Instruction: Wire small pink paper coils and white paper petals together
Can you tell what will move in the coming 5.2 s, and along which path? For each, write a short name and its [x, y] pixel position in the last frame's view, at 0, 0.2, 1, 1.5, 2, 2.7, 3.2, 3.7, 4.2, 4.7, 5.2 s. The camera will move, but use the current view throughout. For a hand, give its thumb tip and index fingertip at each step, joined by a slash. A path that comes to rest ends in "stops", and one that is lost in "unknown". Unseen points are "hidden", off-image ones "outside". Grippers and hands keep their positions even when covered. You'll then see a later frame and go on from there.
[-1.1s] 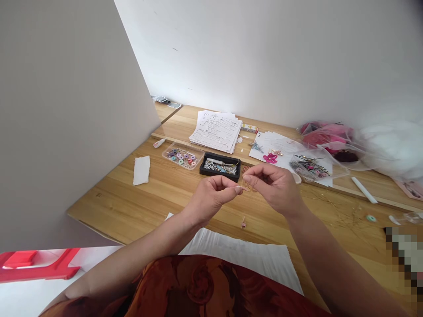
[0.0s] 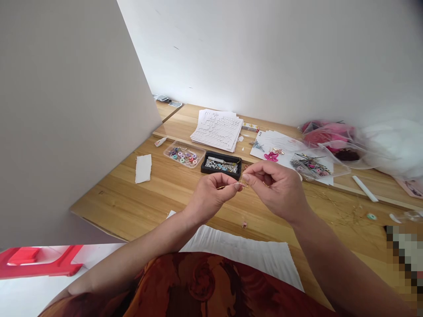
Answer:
white paper petal on wire with pink thread: [241, 185] [241, 185] [239, 181] [238, 183] [241, 186] [242, 187] [235, 177] [240, 188] [233, 179] [238, 187] [234, 181]
left hand: [247, 186]/[237, 188] [248, 185]/[239, 188] [245, 182]/[237, 185] [242, 183]/[234, 186] [244, 190]/[239, 188] [245, 188]/[238, 189] [238, 176]/[231, 181] [246, 188]/[234, 191] [235, 177]/[228, 182] [242, 185]/[233, 191] [238, 181]/[232, 186]
right hand: [246, 176]/[246, 178] [242, 174]/[244, 179] [241, 184]/[243, 188] [247, 193]/[243, 194] [243, 176]/[246, 179] [245, 175]/[246, 178] [235, 200]/[237, 205] [245, 176]/[244, 179] [233, 186]/[236, 192] [244, 179]/[242, 182] [235, 183]/[237, 186]

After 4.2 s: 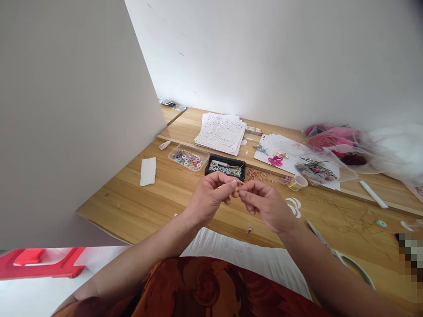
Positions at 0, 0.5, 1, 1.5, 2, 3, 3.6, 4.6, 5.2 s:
white paper petal on wire with pink thread: [239, 183] [244, 191] [239, 186] [237, 187] [241, 190] [256, 172] [269, 185] [261, 174] [259, 175]
left hand: [241, 182]/[233, 186] [248, 190]/[238, 195] [244, 186]/[237, 190] [242, 187]/[235, 190] [243, 189]/[238, 192] [260, 172]/[254, 175] [274, 187]/[264, 188] [266, 174]/[257, 176] [263, 176]/[256, 178]
right hand: [238, 191]/[241, 196] [250, 183]/[248, 187] [240, 187]/[242, 190] [242, 202]/[239, 205] [241, 180]/[245, 184] [259, 189]/[254, 190] [272, 176]/[271, 179] [261, 176]/[260, 182] [262, 185]/[255, 186]

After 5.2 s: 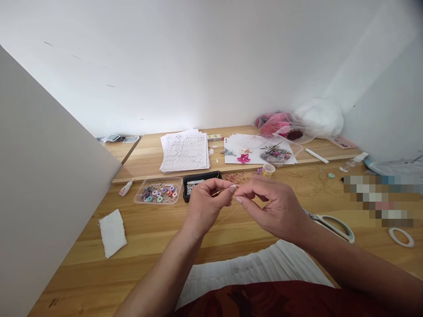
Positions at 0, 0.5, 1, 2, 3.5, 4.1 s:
white paper petal on wire with pink thread: [235, 187] [239, 191] [239, 189] [230, 181] [233, 186] [225, 180]
left hand: [239, 187]/[234, 189] [242, 192]/[236, 195] [242, 193]/[236, 193] [233, 182]/[229, 183] [236, 187]/[231, 188] [228, 179]/[223, 182]
right hand: [242, 196]/[235, 201] [242, 181]/[241, 187] [235, 182]/[237, 183] [232, 188]/[238, 191] [230, 179]/[235, 181] [228, 184]/[232, 187]

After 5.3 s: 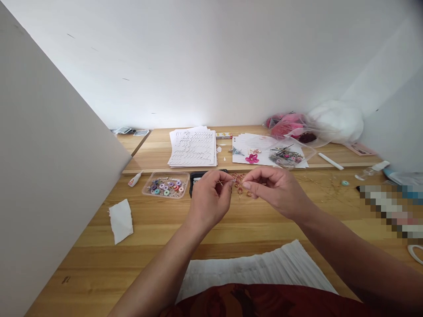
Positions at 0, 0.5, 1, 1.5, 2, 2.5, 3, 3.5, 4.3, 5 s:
white paper petal on wire with pink thread: [233, 181] [238, 187] [242, 189] [237, 180] [235, 198] [233, 211] [228, 208] [224, 205] [207, 196] [209, 195]
small pink thread bobbin: hidden [227, 225] [227, 225] [227, 225] [227, 225] [227, 225] [227, 225] [227, 225] [227, 225] [237, 218]
left hand: [231, 182]/[231, 184] [237, 188]/[237, 191] [241, 189]/[237, 191] [238, 180]/[232, 183] [236, 199]/[231, 197] [238, 212]/[233, 211] [231, 210]/[226, 209] [226, 207]/[223, 206] [207, 193]/[204, 194] [209, 193]/[206, 194]
right hand: [243, 183]/[244, 186] [243, 174]/[242, 175] [237, 175]/[238, 176] [236, 194]/[240, 197] [236, 212]/[240, 213] [236, 226]/[241, 228] [239, 230]/[240, 230] [238, 230]/[239, 232] [236, 228]/[233, 219] [238, 215]/[240, 217]

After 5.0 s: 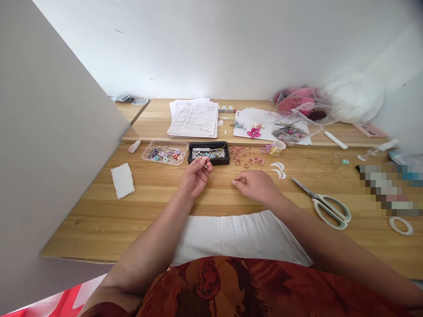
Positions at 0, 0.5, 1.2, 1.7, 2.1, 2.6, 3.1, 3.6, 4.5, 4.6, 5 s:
white paper petal on wire with pink thread: [207, 160] [209, 160] [218, 163] [219, 162] [218, 163] [219, 164] [217, 161] [218, 161] [217, 163] [217, 164] [223, 170]
small pink thread bobbin: [232, 184] [240, 180] stops
left hand: [207, 158]/[204, 159] [208, 159]/[206, 159] [218, 163]/[216, 166] [220, 162]/[218, 166] [219, 162]/[218, 166] [220, 162]/[219, 166] [216, 160]/[216, 164] [218, 161]/[216, 160] [219, 161]/[215, 164] [220, 162]/[215, 165] [225, 171]/[221, 173]
right hand: [234, 182]/[235, 184] [247, 177]/[248, 180] [250, 168]/[250, 153] [220, 167]/[222, 156] [219, 163]/[222, 162] [223, 163]/[224, 166] [220, 166]/[225, 168] [221, 172]/[218, 166] [222, 174]/[219, 170] [224, 173]/[221, 172] [229, 166]/[225, 168]

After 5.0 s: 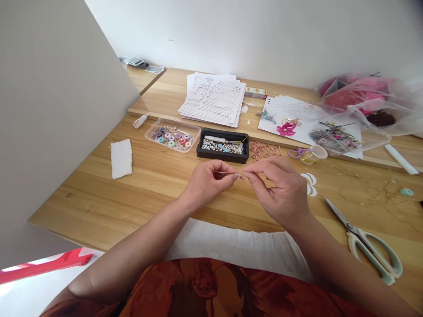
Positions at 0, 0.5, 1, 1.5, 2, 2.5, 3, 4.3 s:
white paper petal on wire with pink thread: [239, 175] [244, 183] [245, 183] [244, 182] [245, 185] [236, 164] [232, 162] [240, 176]
left hand: [242, 176]/[235, 177] [246, 184]/[238, 185] [246, 185]/[244, 178] [247, 184]/[241, 184] [247, 185]/[242, 186] [238, 166]/[233, 168] [234, 162]/[229, 164] [243, 177]/[236, 179]
right hand: [250, 172]/[243, 174] [251, 169]/[246, 172] [251, 168]/[248, 170] [249, 168]/[247, 169] [248, 169]/[246, 171] [240, 172]/[242, 176] [239, 181]/[234, 180] [251, 173]/[243, 173]

